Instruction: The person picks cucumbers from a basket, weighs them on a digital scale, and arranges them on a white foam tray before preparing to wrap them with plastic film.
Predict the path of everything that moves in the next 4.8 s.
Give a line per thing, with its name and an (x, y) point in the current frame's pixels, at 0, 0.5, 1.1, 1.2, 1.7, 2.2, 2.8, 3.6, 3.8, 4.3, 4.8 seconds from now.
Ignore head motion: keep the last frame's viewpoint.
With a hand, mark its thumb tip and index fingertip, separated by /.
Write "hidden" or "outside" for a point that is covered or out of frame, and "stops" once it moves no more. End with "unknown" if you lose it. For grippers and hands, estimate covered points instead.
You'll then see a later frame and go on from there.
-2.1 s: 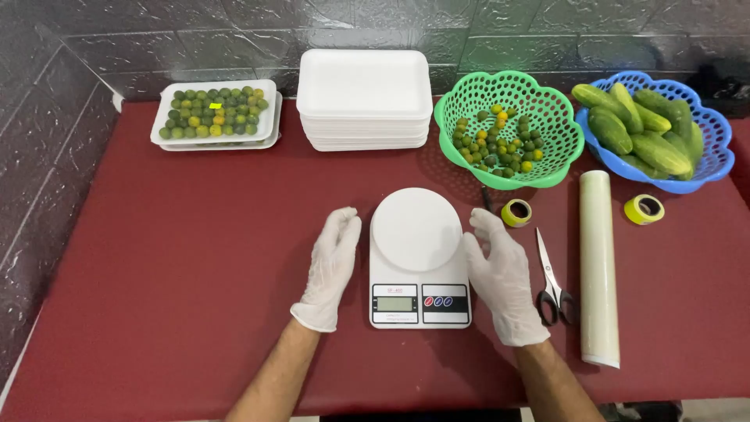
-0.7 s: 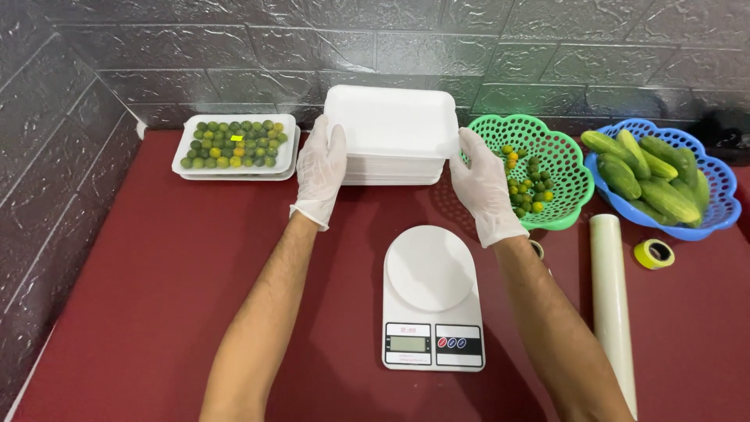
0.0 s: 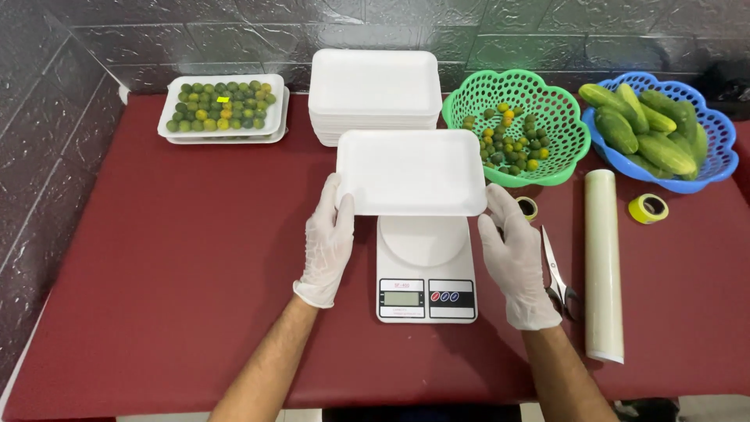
white foam tray: (410, 172) (426, 207) (431, 220) stops
left hand: (346, 201)/(335, 179) (361, 234)/(352, 209) (362, 244)/(356, 219) (360, 244)/(356, 219) (360, 243)/(359, 221) (361, 245)/(360, 223) (357, 242)/(357, 224) (346, 240)/(348, 222) stops
right hand: (484, 220)/(493, 186) (495, 259)/(503, 228) (497, 271)/(507, 241) (498, 271)/(507, 241) (497, 271)/(506, 242) (499, 270)/(509, 241) (497, 271)/(507, 242) (439, 296)/(522, 237) (433, 297)/(511, 236) (459, 290)/(524, 247) (479, 282)/(523, 248)

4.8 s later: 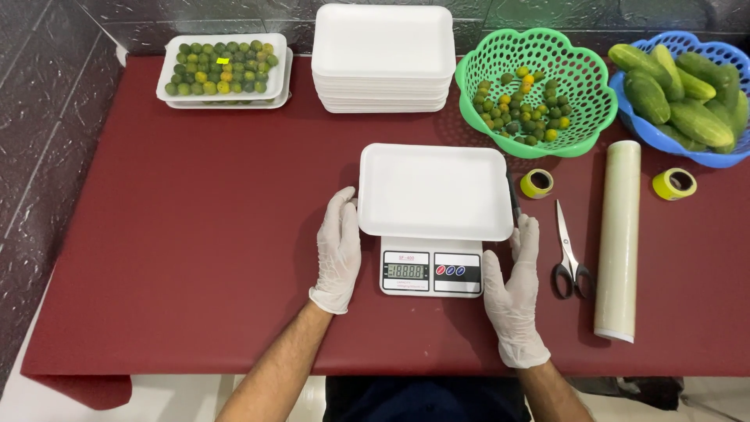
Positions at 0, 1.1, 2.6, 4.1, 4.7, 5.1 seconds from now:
dark green cucumber: (647, 96) (647, 96) (647, 96) (619, 78) (479, 126) (436, 152)
left hand: (347, 209)/(351, 191) (344, 208)/(349, 190) (595, 99)/(595, 90) (612, 75)/(637, 27) (478, 115)/(478, 77) (438, 143)/(434, 112)
right hand: (486, 255)/(534, 221) (494, 258)/(532, 224) (656, 125)/(676, 102) (609, 98)/(627, 76) (487, 131)/(486, 105) (442, 159)/(452, 125)

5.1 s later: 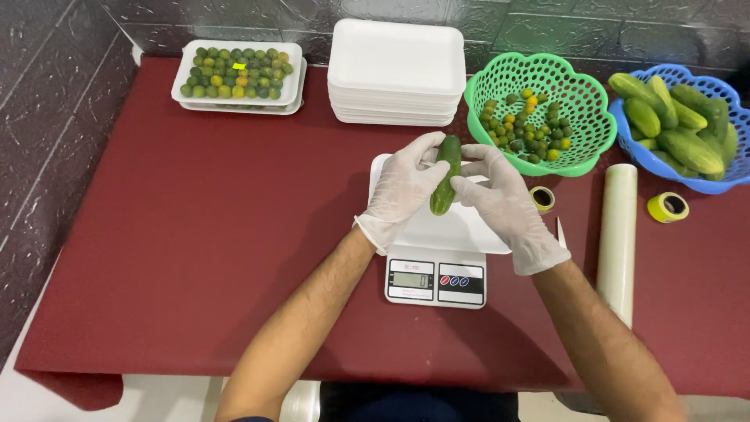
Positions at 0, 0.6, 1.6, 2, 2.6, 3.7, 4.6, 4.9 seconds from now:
dark green cucumber: (445, 175) (422, 191) (420, 197) (416, 195) (417, 195) (421, 195) (429, 192) (432, 191)
left hand: (448, 166)/(444, 136) (426, 184)/(426, 162) (422, 192)/(420, 172) (418, 189)/(413, 168) (429, 195)/(415, 169) (432, 194)/(417, 170) (481, 168)/(469, 147) (559, 152)/(548, 139)
right hand: (452, 182)/(461, 150) (426, 197)/(435, 168) (422, 195)/(431, 171) (423, 193)/(433, 171) (425, 193)/(424, 176) (432, 191)/(432, 176) (490, 171)/(487, 156) (574, 144)/(579, 128)

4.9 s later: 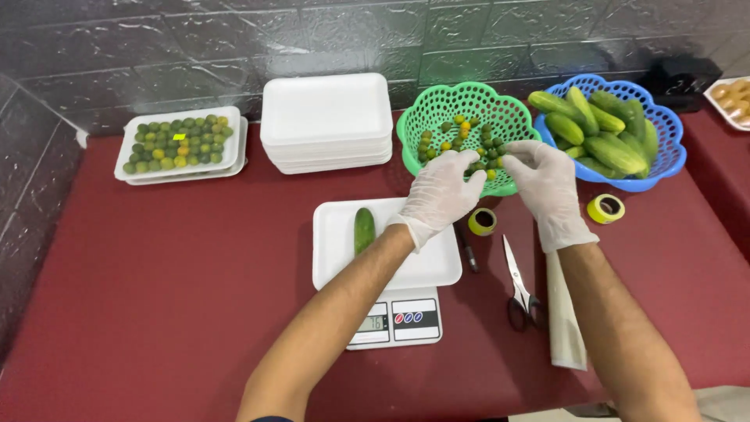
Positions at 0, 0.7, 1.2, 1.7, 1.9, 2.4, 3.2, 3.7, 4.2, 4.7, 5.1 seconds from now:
short light green cucumber: (564, 128) (564, 128) (557, 124) (555, 133) (524, 151) (439, 190) (392, 222) (387, 233) stops
left hand: (487, 173)/(479, 161) (537, 140)/(538, 114) (539, 144)/(545, 115) (522, 149)/(553, 109) (498, 162)/(529, 119) (436, 202)/(439, 158) (404, 232)/(396, 186) (379, 237)/(373, 206) (382, 240)/(368, 206) (382, 239)/(365, 206) (376, 231)/(363, 204)
right hand: (506, 161)/(507, 146) (552, 150)/(565, 128) (552, 149)/(566, 130) (545, 150)/(560, 133) (520, 159)/(531, 144) (438, 194)/(448, 170) (405, 221)/(410, 194) (393, 227)/(400, 203) (392, 228)/(399, 209) (389, 230)/(399, 211) (396, 227)/(398, 213)

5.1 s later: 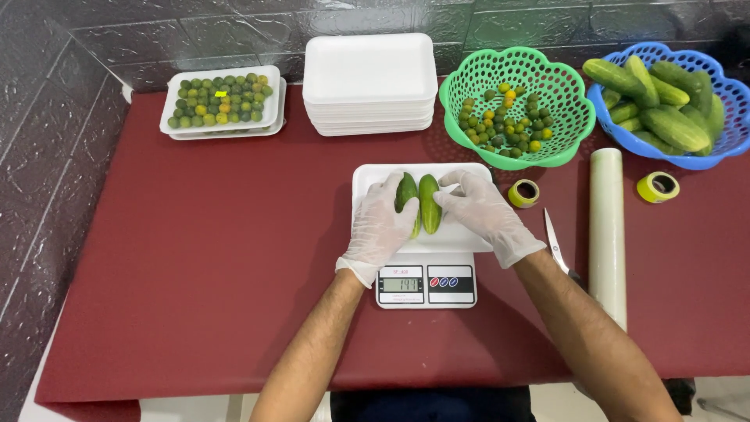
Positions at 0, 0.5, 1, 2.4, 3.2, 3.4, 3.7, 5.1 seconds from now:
long green cucumber: (612, 76) (612, 76) (612, 76) (596, 86) (585, 86) (564, 100) (521, 134) (451, 200)
left hand: (416, 202)/(403, 174) (417, 204)/(403, 175) (418, 193)/(404, 164) (589, 116)/(585, 93) (567, 111)/(584, 80) (541, 122)/(560, 91) (508, 152)/(514, 118) (420, 206)/(420, 178)
right hand: (436, 199)/(438, 186) (434, 202)/(438, 186) (452, 200)/(455, 183) (598, 107)/(609, 79) (576, 113)/(596, 94) (548, 125)/(572, 109) (522, 141)/(534, 132) (449, 210)/(462, 185)

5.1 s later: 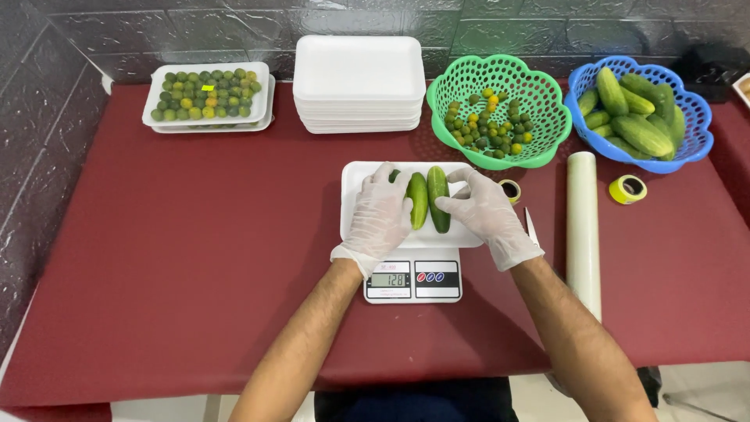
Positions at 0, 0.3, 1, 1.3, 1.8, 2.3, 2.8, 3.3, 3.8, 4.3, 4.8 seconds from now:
white foam tray: (412, 205) (412, 205) (412, 205) (412, 205) (412, 205) (412, 205) (412, 205) (412, 205) (403, 196) (346, 196) (277, 221)
dark green cucumber: (395, 178) (395, 178) (395, 178) (395, 178) (395, 178) (395, 178) (395, 178) (395, 178) (385, 195) (329, 200) (264, 228)
short light green cucumber: (417, 200) (417, 200) (417, 200) (417, 200) (417, 200) (417, 200) (417, 200) (417, 200) (408, 191) (351, 188) (282, 210)
long green cucumber: (438, 198) (438, 200) (437, 200) (437, 200) (437, 200) (437, 200) (437, 200) (437, 200) (430, 187) (371, 175) (295, 192)
left hand: (408, 203)/(408, 177) (407, 205)/(406, 178) (402, 194)/(399, 171) (365, 184)/(365, 158) (354, 183)/(354, 165) (349, 182)/(347, 163) (344, 183)/(343, 169) (341, 200)/(341, 184) (331, 199)/(328, 176) (281, 228)/(286, 207) (230, 281)/(238, 258)
right hand: (436, 207)/(448, 183) (433, 209)/(446, 185) (443, 197)/(457, 178) (461, 185)/(470, 177) (483, 185)/(480, 178) (481, 186)/(483, 178) (476, 183)/(479, 175) (475, 201)/(480, 183) (469, 180)/(474, 162) (408, 152)/(407, 136) (319, 158)/(319, 144)

